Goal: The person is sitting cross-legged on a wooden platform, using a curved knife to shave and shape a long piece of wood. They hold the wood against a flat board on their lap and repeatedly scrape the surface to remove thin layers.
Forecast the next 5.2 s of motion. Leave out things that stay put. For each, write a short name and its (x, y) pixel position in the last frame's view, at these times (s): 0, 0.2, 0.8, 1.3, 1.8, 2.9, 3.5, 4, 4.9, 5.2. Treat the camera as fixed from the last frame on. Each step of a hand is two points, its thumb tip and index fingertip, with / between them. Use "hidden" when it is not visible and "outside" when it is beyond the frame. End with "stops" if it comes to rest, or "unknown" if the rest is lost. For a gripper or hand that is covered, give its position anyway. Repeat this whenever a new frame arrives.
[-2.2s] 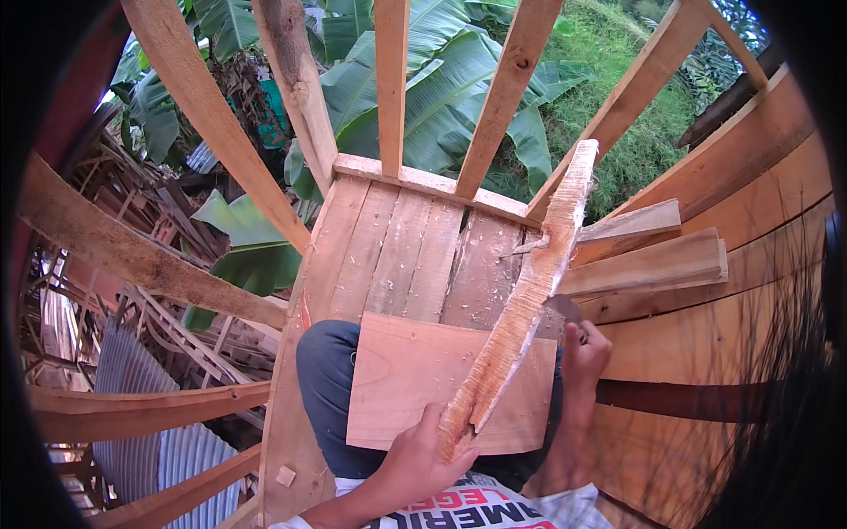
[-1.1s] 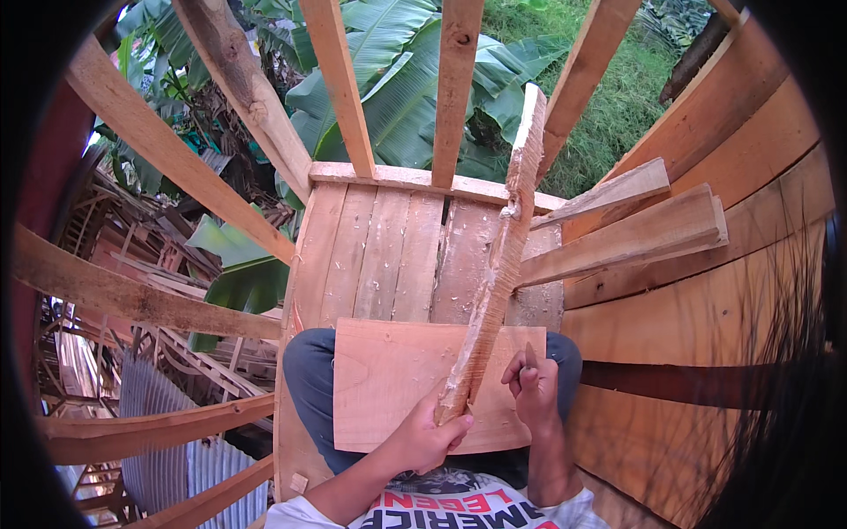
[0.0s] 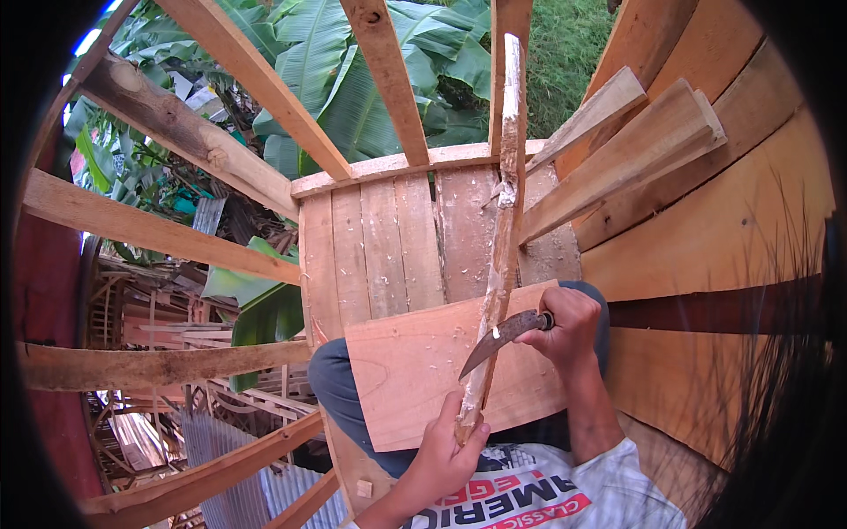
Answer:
long knotty piece of wood: (506, 246) (492, 256) (485, 244) (471, 255) (480, 263) (489, 267) (496, 260) (519, 314) (490, 301) (488, 302)
curved knife: (513, 329) (511, 295) (495, 354) (499, 329) (545, 313) (504, 328) (498, 343) (631, 232) (479, 357) (496, 338)
left hand: (483, 424)/(477, 407) (486, 437)/(481, 414) (465, 414)/(447, 379) (466, 421)/(454, 398) (472, 432)/(463, 392) (482, 420)/(473, 393) (476, 419)/(469, 386) (480, 457)/(481, 431) (431, 430)/(437, 402) (432, 431)/(440, 404)
right hand: (503, 338)/(556, 320) (534, 282)/(565, 292) (489, 370)/(538, 353) (494, 341)/(550, 321) (536, 328)/(577, 325) (496, 341)/(548, 317) (491, 358)/(538, 344) (612, 244)/(623, 269) (510, 372)/(514, 354) (520, 365)/(523, 345)

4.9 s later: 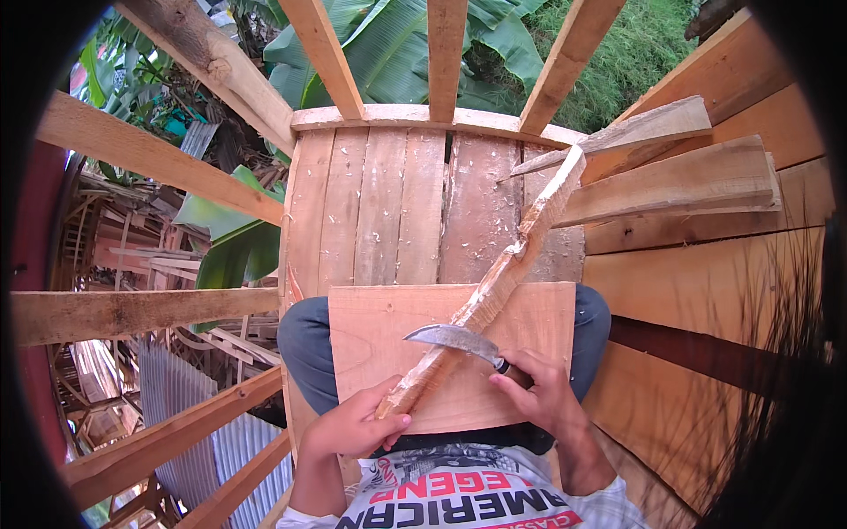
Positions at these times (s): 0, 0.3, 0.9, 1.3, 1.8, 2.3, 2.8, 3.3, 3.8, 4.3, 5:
long knotty piece of wood: (496, 286) (494, 286) (491, 291) (493, 295) (488, 295) (486, 296) (485, 296) (495, 311) (480, 307) (484, 309) (471, 302)
curved knife: (474, 345) (494, 327) (482, 338) (480, 341) (491, 342) (485, 333) (480, 335) (543, 313) (465, 378) (492, 338) (473, 351)
left hand: (410, 419)/(418, 386) (410, 419)/(421, 389) (418, 417)/(421, 401) (416, 416)/(425, 397) (416, 415)/(422, 400) (417, 412)/(422, 401) (419, 410)/(425, 396) (424, 421)/(412, 385) (433, 423)/(443, 397) (435, 424)/(439, 414) (434, 421)/(439, 412)
right hand: (505, 368)/(511, 349) (516, 363)/(522, 341) (506, 386)/(504, 355) (513, 396)/(500, 368) (535, 379)/(523, 350) (518, 377)/(506, 355) (516, 375)/(505, 354) (541, 369)/(550, 349) (487, 398)/(501, 394) (501, 356)/(531, 360) (490, 356)/(527, 358)

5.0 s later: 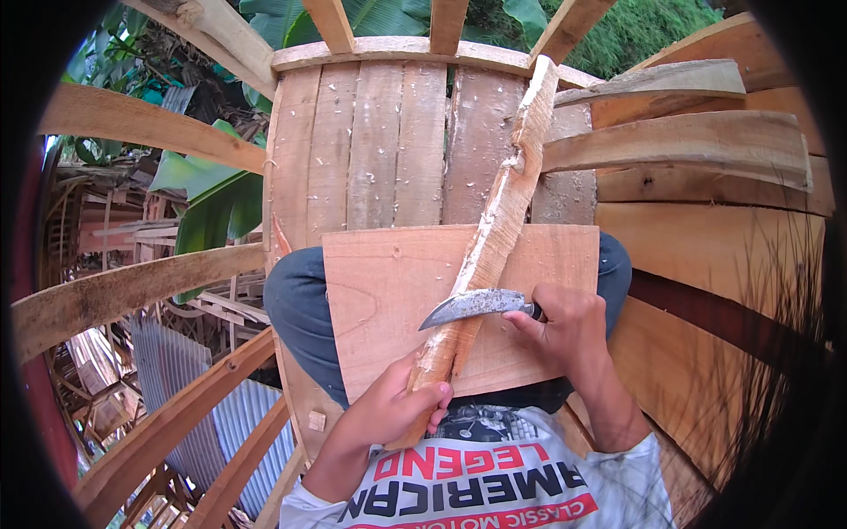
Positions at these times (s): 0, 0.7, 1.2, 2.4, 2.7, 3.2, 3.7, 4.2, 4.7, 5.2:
long knotty piece of wood: (490, 247) (500, 239) (510, 245) (504, 237) (501, 232) (502, 238) (497, 233) (501, 228) (500, 232) (494, 228)
curved knife: (490, 303) (505, 328) (502, 345) (494, 324) (510, 289) (596, 238) (544, 234) (507, 280) (492, 310) (665, 224)
left hand: (451, 386)/(454, 374) (448, 389)/(428, 343) (451, 388)/(422, 339) (448, 385)/(422, 336) (451, 379)/(424, 331) (450, 384)/(423, 338) (451, 386)/(424, 339) (455, 382)/(428, 334) (453, 386)/(429, 339) (449, 393)/(430, 346)
right hand: (510, 309)/(550, 312) (514, 344)/(547, 345) (513, 359)/(546, 361) (510, 332)/(552, 336) (519, 303)/(563, 308) (591, 265)/(619, 286) (561, 259)/(595, 280) (523, 293)/(564, 300) (515, 318)/(559, 319) (625, 250)/(636, 274)

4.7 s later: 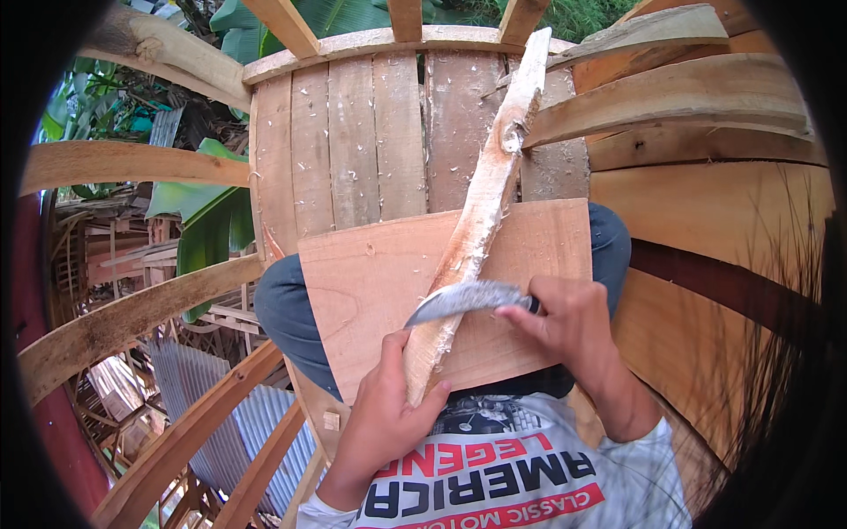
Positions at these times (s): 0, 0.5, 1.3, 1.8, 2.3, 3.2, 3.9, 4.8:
long knotty piece of wood: (480, 214) (474, 211) (458, 215) (457, 218) (453, 211) (508, 190) (564, 155) (574, 156)
curved knife: (482, 296) (661, 188) (465, 299) (472, 291) (476, 252) (513, 263) (554, 235) (541, 301)
left hand: (446, 379)/(419, 332) (442, 386)/(421, 339) (423, 385)/(416, 334) (424, 383)/(424, 338) (431, 381)/(428, 337) (454, 409)/(451, 353) (500, 363)/(441, 299) (492, 389)/(456, 336)
right hand: (506, 303)/(555, 300) (619, 220)/(635, 245) (486, 314)/(528, 309) (490, 307)/(534, 308) (492, 272)/(540, 271) (532, 266)/(572, 266) (517, 297)/(509, 270) (551, 316)/(584, 312)

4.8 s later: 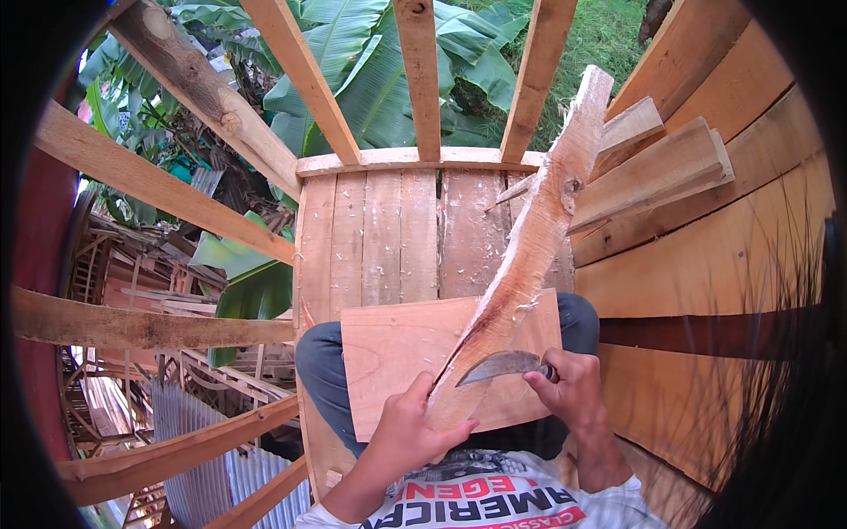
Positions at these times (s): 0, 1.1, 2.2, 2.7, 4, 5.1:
long knotty piece of wood: (532, 255) (516, 269) (530, 275) (530, 270) (494, 266) (482, 270)
curved knife: (515, 364) (530, 337) (513, 336) (568, 286) (576, 265) (529, 229)
left hand: (474, 425)/(448, 386) (474, 438)/(441, 408) (472, 441)/(450, 402) (475, 418)/(462, 394) (454, 443)/(450, 421) (445, 446)/(438, 425)
right hand: (521, 373)/(552, 373) (529, 350)/(564, 354) (539, 328)/(571, 339) (517, 323)/(520, 300) (574, 282)/(592, 302) (523, 274)/(548, 291)

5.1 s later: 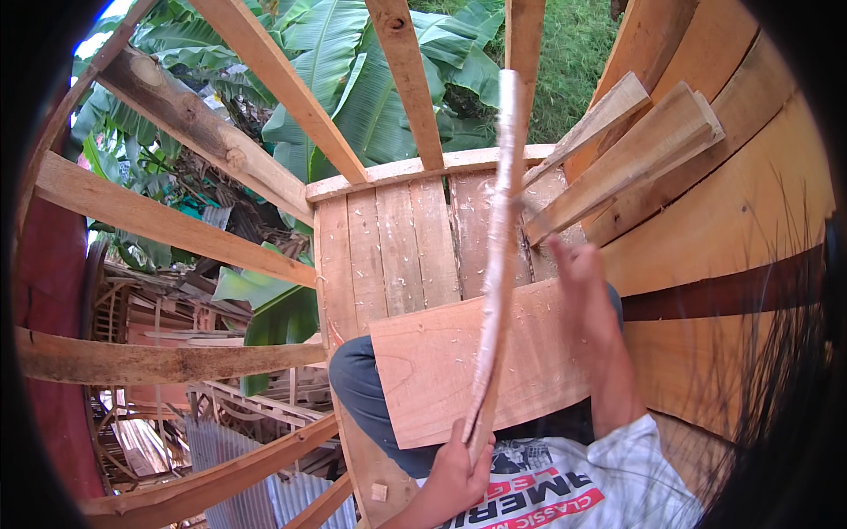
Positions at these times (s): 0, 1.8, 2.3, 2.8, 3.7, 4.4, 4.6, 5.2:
long knotty piece of wood: (500, 267) (485, 215) (531, 243) (496, 236) (543, 238) (527, 254) (529, 259) (499, 272)
curved knife: (540, 221) (552, 303) (539, 291) (602, 278) (567, 291) (551, 340) (555, 341) (543, 333)
left hand: (486, 442)/(476, 422) (484, 376)/(465, 346) (493, 406)/(487, 370) (490, 396)/(483, 366) (523, 385)/(493, 350) (517, 397)/(494, 373) (525, 408)/(491, 384) (515, 416)/(483, 394)
right hand: (540, 265)/(567, 278) (549, 319)/(560, 343) (543, 300)/(577, 304) (601, 287)/(609, 310) (523, 337)/(519, 310) (551, 354)/(581, 349) (554, 352)/(593, 340) (545, 331)/(586, 323)

